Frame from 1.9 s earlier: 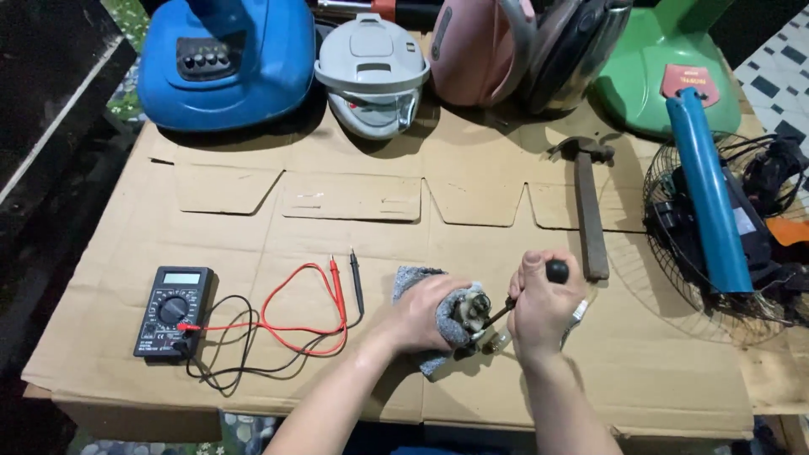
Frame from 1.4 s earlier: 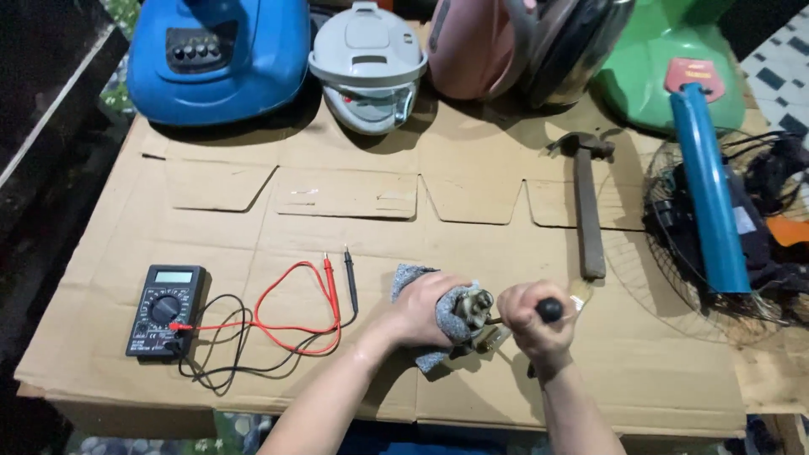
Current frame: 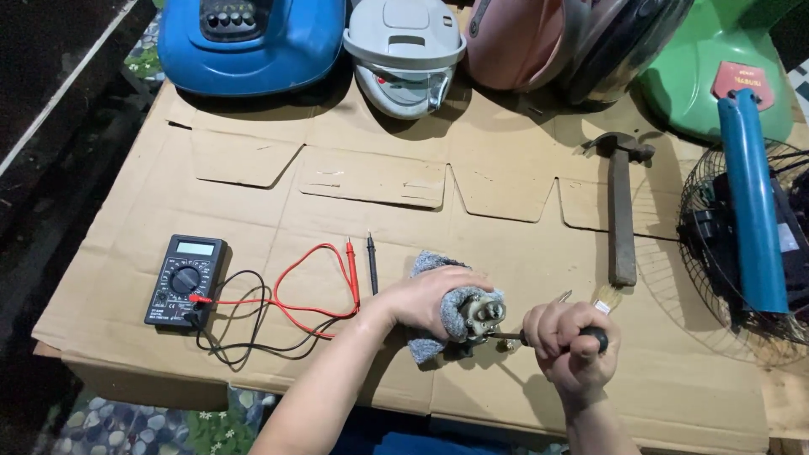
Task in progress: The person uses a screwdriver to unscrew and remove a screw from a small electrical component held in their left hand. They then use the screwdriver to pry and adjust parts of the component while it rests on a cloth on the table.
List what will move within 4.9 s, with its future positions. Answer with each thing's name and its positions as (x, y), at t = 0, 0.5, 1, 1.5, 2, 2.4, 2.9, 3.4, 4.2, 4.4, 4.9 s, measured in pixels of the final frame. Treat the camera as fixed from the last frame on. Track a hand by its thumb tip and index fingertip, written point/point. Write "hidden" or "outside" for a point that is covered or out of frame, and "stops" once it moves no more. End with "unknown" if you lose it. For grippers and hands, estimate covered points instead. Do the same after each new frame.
left hand: (448, 338)/(486, 289) (452, 339)/(485, 294) (458, 347)/(486, 289) (450, 343)/(490, 293) (457, 341)/(490, 293) stops
right hand: (593, 347)/(571, 348) (596, 336)/(573, 345) (587, 314)/(569, 337) (571, 344)/(571, 348) (580, 310)/(583, 319) (565, 347)/(570, 345) (585, 335)/(581, 319) (571, 360)/(550, 333) (577, 359)/(550, 328) (573, 329)/(568, 279) (578, 333)/(554, 322)

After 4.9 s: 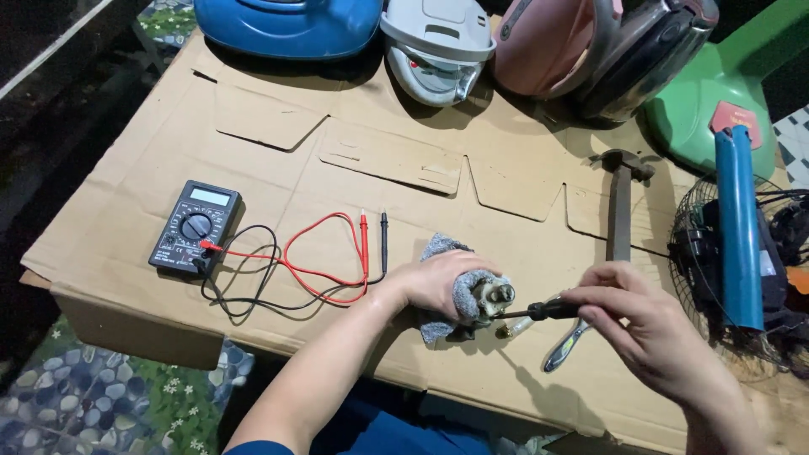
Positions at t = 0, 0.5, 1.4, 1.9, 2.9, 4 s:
right hand: (584, 311)/(563, 300) (580, 307)/(572, 281) (563, 298)/(572, 286) (595, 328)/(576, 300) (570, 309)/(596, 307) (575, 318)/(579, 291)

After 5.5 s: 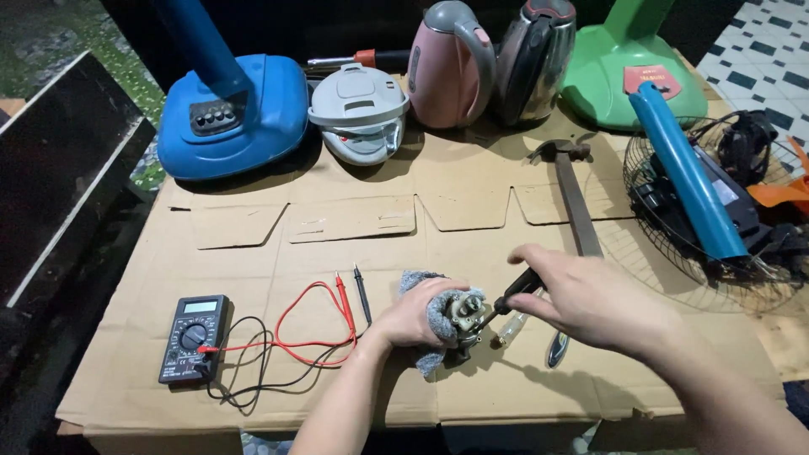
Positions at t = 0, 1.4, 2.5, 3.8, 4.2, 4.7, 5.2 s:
black-handled screwdriver: (506, 302) (504, 305) (516, 315) (496, 311) (504, 308) (493, 278) (444, 242)
small metal motor assembly: (464, 315) (463, 315) (464, 315) (461, 315) (459, 314) (443, 312) (435, 298)
grey cloth: (435, 317) (433, 317) (433, 318) (430, 316) (428, 315) (413, 307) (405, 299)
left hand: (453, 351)/(467, 288) (447, 349)/(464, 287) (444, 349)/(465, 286) (441, 347)/(460, 290) (439, 346)/(459, 287) (425, 336)/(448, 285) (415, 317)/(430, 270)
right hand: (510, 296)/(521, 270) (523, 298)/(525, 269) (523, 283)/(552, 301) (524, 317)/(506, 313) (517, 298)/(526, 291) (493, 290)/(484, 270) (435, 224)/(431, 203)

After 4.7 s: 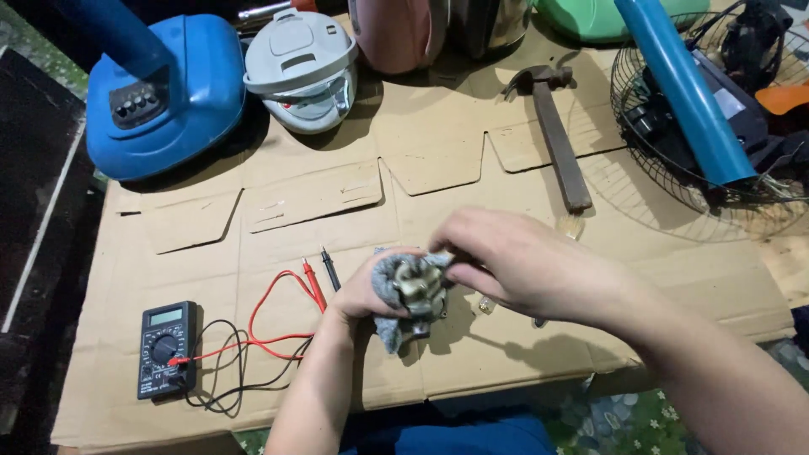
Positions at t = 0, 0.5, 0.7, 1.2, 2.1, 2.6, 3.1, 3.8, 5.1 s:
black-handled screwdriver: (453, 260) (392, 228) (388, 227) (389, 213) (416, 225) (475, 274) (466, 260) (472, 271) (485, 258)
small metal motor assembly: (420, 288) (410, 275) (409, 278) (398, 274) (423, 288) (440, 283) (437, 285) (436, 285) (441, 278)
grey cloth: (387, 288) (379, 280) (376, 282) (363, 280) (388, 295) (410, 295) stops
left hand: (403, 316)/(422, 258) (391, 298)/(403, 243) (392, 303)/(411, 251) (370, 296)/(410, 246) (419, 323)/(414, 254) (423, 325)/(428, 253) (423, 321)/(428, 254) (417, 325)/(426, 255) (407, 315)/(420, 247)
right hand: (454, 274)/(441, 252) (377, 208)/(370, 183) (376, 203)/(357, 180) (383, 189)/(376, 168) (403, 188)/(394, 170) (503, 281)/(490, 265) (479, 261)/(482, 211) (488, 256)/(537, 246) (504, 245)/(536, 237)

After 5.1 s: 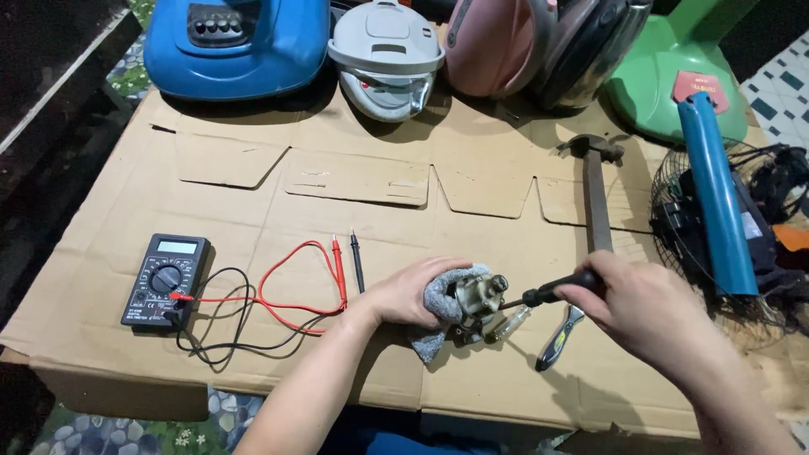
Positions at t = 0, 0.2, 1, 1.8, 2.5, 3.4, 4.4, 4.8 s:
black-handled screwdriver: (538, 296) (539, 297) (542, 300) (587, 316) (528, 327) (535, 351) (530, 331) (573, 347)
small metal motor assembly: (480, 301) (480, 299) (473, 312) (474, 312) (459, 319) (471, 322) stops
grey cloth: (440, 306) (439, 303) (437, 326) (416, 316) (410, 322) (432, 321) (441, 329) (439, 328)
left hand: (436, 325)/(467, 265) (435, 325)/(468, 264) (444, 340)/(452, 265) (424, 322)/(431, 271) (417, 337)/(445, 285) (431, 349)/(477, 292) (444, 359)/(486, 301) (440, 355)/(472, 292)
right hand: (564, 289)/(592, 291) (580, 302)/(574, 264) (585, 300)/(578, 277) (619, 325)/(619, 301) (546, 345)/(547, 319) (559, 367)/(569, 340) (543, 346)/(548, 320) (613, 363)/(610, 333)

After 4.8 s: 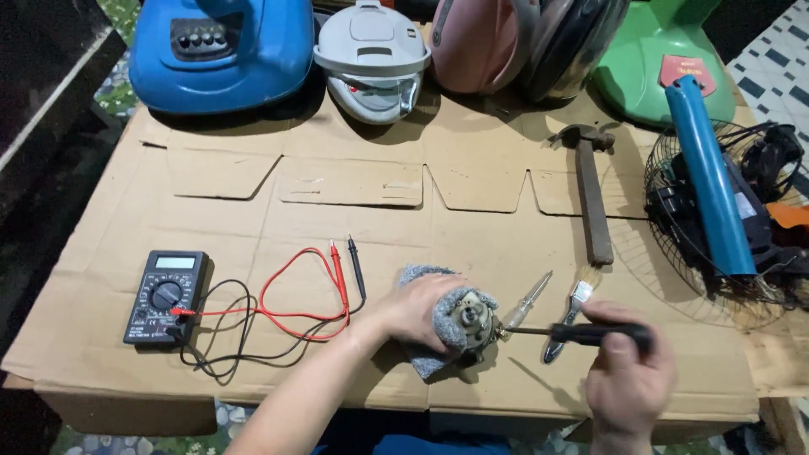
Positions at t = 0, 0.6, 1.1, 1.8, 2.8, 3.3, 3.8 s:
black-handled screwdriver: (570, 334) (535, 333) (539, 331) (538, 325) (546, 319) (547, 331) (543, 314)
small metal motor assembly: (470, 322) (480, 311) (486, 311) (488, 312) (484, 315) (480, 319) (483, 323)
grey cloth: (439, 324) (451, 320) (456, 320) (458, 321) (455, 320) (453, 326) (453, 328)
left hand: (442, 351)/(469, 286) (466, 348)/(477, 298) (470, 348)/(474, 306) (472, 357)/(484, 298) (458, 356)/(481, 286) stops
right hand: (610, 346)/(605, 317) (584, 325)/(562, 333) (580, 322)/(565, 334) (567, 305)/(560, 319) (555, 301)/(549, 310) (548, 358)/(552, 356) (542, 285)/(565, 274)

